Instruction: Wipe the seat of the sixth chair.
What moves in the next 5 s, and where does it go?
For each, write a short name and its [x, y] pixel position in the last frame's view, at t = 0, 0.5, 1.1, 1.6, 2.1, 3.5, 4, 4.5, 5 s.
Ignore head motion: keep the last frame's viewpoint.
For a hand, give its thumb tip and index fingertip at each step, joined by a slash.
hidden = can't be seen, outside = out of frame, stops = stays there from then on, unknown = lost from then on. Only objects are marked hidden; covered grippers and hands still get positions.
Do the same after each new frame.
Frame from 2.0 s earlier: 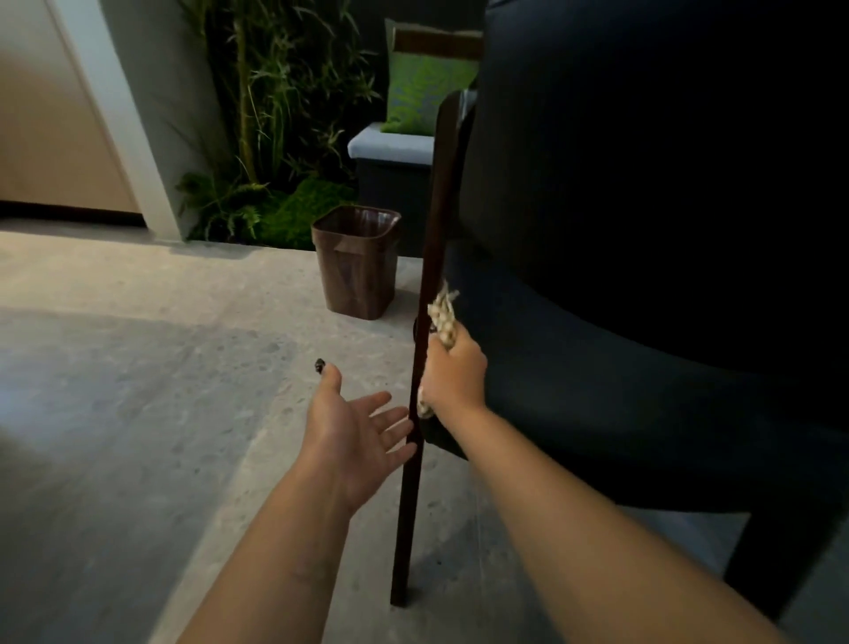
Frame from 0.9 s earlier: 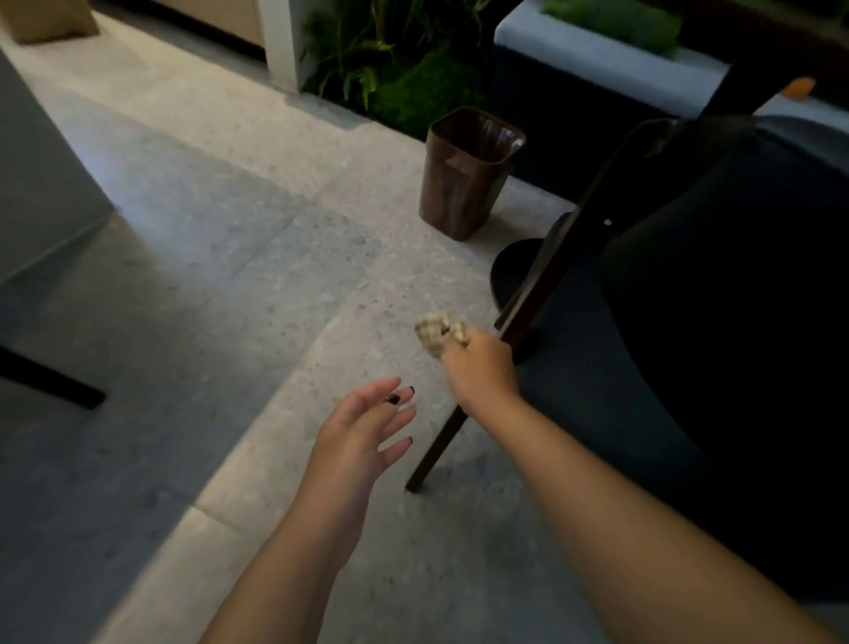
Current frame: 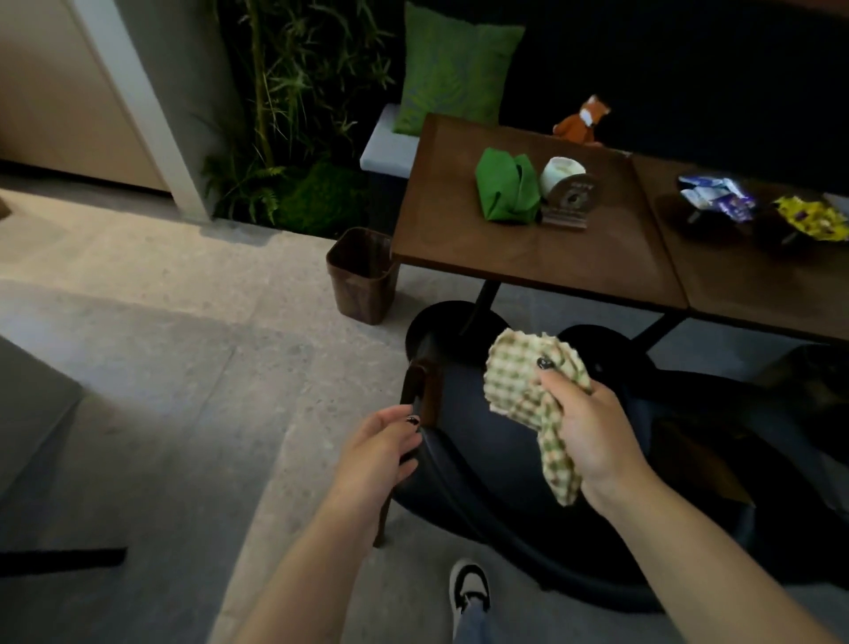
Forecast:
green and cream checkered rag: [536, 392] [514, 341] [446, 325] [442, 371] [443, 466] [462, 421] [480, 360] [470, 484] [505, 340]
left hand: [411, 422]/[417, 408] [438, 338]/[416, 321] [435, 366]/[424, 349] [413, 403]/[417, 389] [417, 408]/[435, 355] [435, 388]/[442, 336] [440, 392]/[441, 340] [441, 391]/[441, 340] [448, 397]/[442, 340]
right hand: [534, 366]/[515, 368] [511, 327]/[505, 334] [449, 329]/[450, 319] [439, 384]/[428, 370] [445, 471]/[419, 466] [473, 426]/[462, 404] [475, 373]/[469, 357] [477, 494]/[453, 489] [504, 350]/[507, 340]

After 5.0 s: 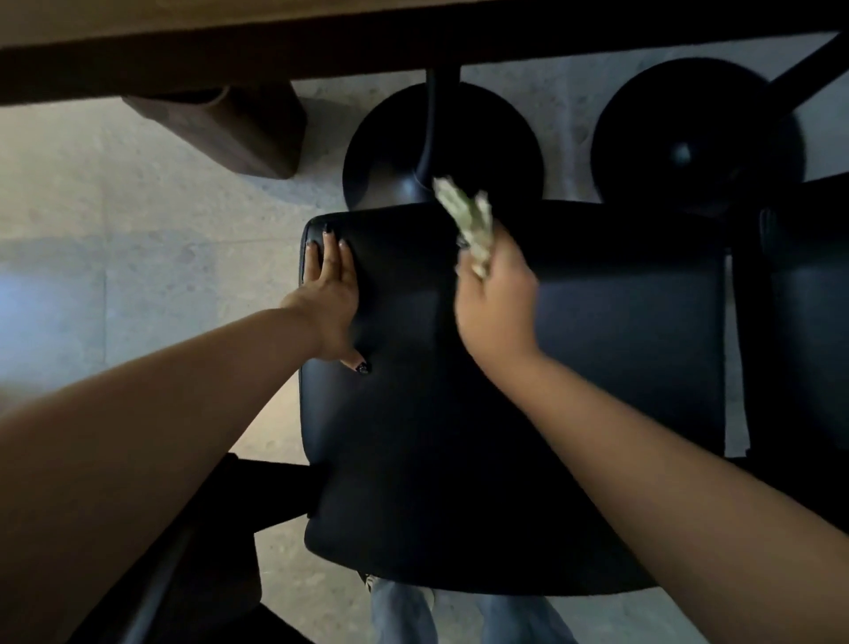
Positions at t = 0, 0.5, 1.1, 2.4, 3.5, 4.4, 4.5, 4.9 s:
green and cream checkered rag: [470, 223] [551, 241] [575, 277] [601, 385] [707, 304] [645, 243] [546, 223] [426, 219]
left hand: [372, 371]/[337, 242] [372, 373]/[340, 242] [372, 369]/[360, 245] [369, 371]/[364, 245] [373, 370]/[365, 246] [378, 369]/[365, 243] [374, 370]/[368, 244] [350, 362]/[345, 252]
right hand: [468, 256]/[477, 220] [538, 253]/[513, 220] [547, 287]/[558, 241] [596, 420]/[581, 370] [690, 311]/[733, 270] [605, 240]/[630, 206] [517, 221]/[527, 191] [414, 237]/[397, 213]

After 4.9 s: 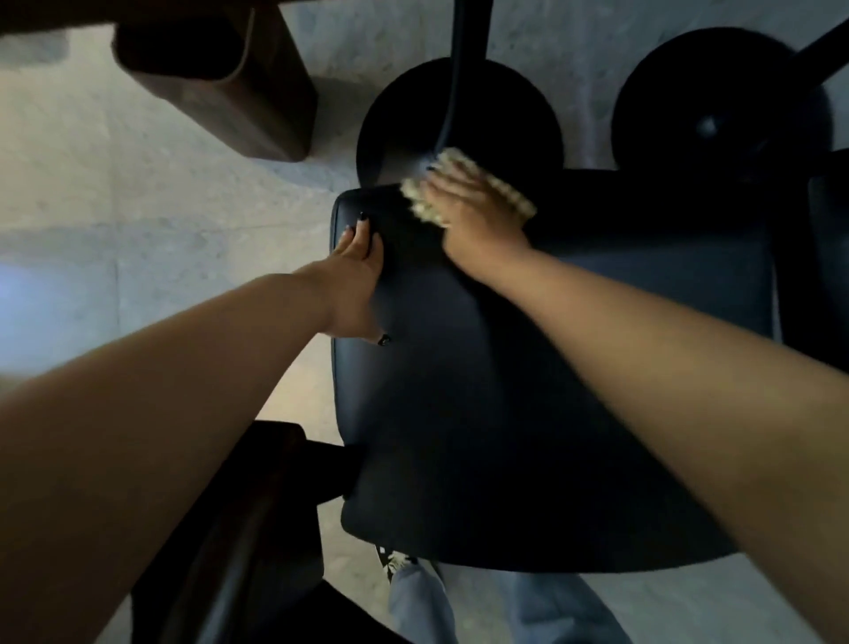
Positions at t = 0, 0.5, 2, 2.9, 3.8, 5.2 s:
green and cream checkered rag: [462, 190] [514, 520] [618, 352] [666, 412] [717, 320] [706, 533]
left hand: [386, 340]/[377, 227] [389, 384]/[434, 256] [593, 336]/[593, 323] [676, 372]/[633, 338] [670, 382]/[685, 351] [678, 589]/[704, 567]
right hand: [450, 209]/[430, 185] [514, 549]/[485, 539] [673, 390]/[651, 330] [690, 431]/[666, 366] outside outside/[831, 352]

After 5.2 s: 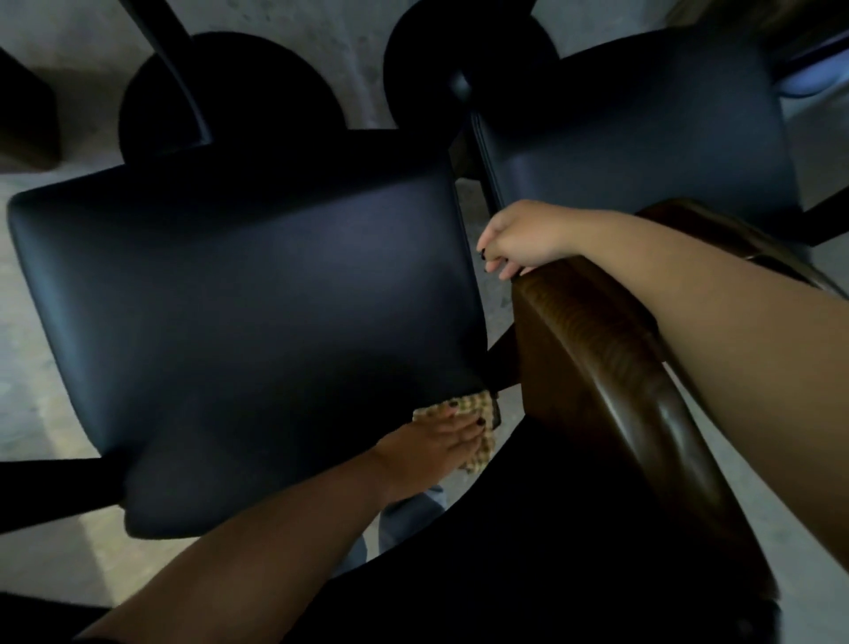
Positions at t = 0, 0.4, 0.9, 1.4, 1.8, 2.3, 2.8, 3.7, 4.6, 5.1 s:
green and cream checkered rag: [460, 428] [366, 180] [428, 365] [423, 446] [331, 223] [397, 406] [344, 269] [250, 216] [327, 440] [299, 412]
left hand: [439, 479]/[464, 455] [336, 207]/[347, 167] [419, 393]/[438, 375] [408, 466]/[436, 453] [326, 249]/[341, 211] [381, 443]/[405, 433] [307, 285]/[323, 255] [247, 270]/[242, 210] [306, 488]/[329, 443] [272, 396]/[294, 383]
right hand: [486, 259]/[476, 257] [475, 249]/[464, 256] [470, 253]/[459, 257] [469, 259]/[455, 264] [465, 264]/[453, 268] [464, 264]/[454, 270] [398, 251]/[393, 214] [290, 246]/[268, 202] [323, 479]/[321, 438] [305, 417]/[323, 417]

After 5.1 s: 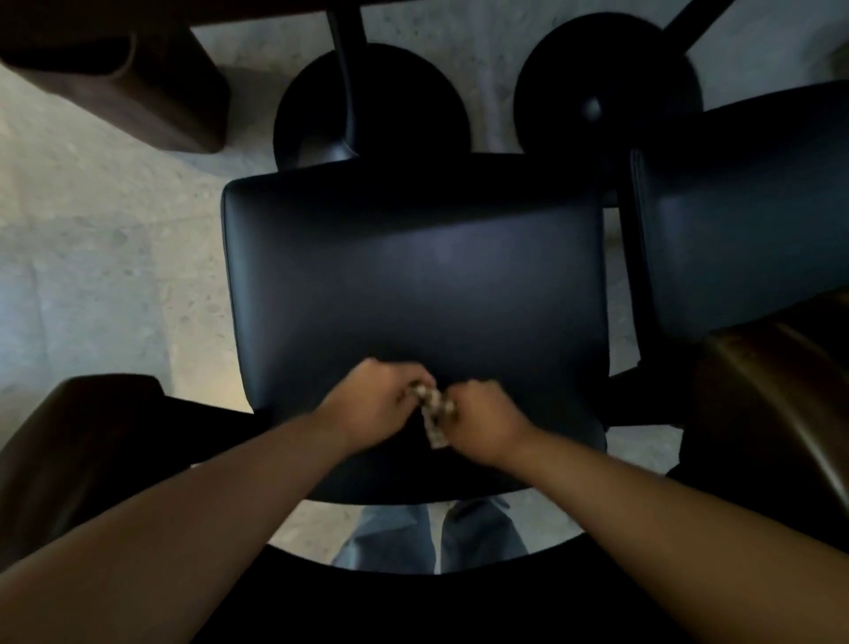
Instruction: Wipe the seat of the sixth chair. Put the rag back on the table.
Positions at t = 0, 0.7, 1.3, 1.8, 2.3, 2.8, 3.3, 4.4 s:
green and cream checkered rag: [432, 409] [508, 187] [591, 169] [417, 147] [357, 159] [425, 301] [427, 360] hidden
left hand: [414, 391]/[432, 382] [378, 366]/[358, 268] [377, 362]/[356, 265] [377, 359]/[356, 267] [374, 359]/[356, 268] [375, 361]/[355, 268] [367, 367]/[354, 274] unknown
right hand: [437, 415]/[449, 418] [502, 211]/[504, 172] [583, 192]/[602, 182] [420, 140]/[438, 132] [374, 163]/[362, 165] [443, 316]/[424, 304] [445, 390]/[405, 345] unknown

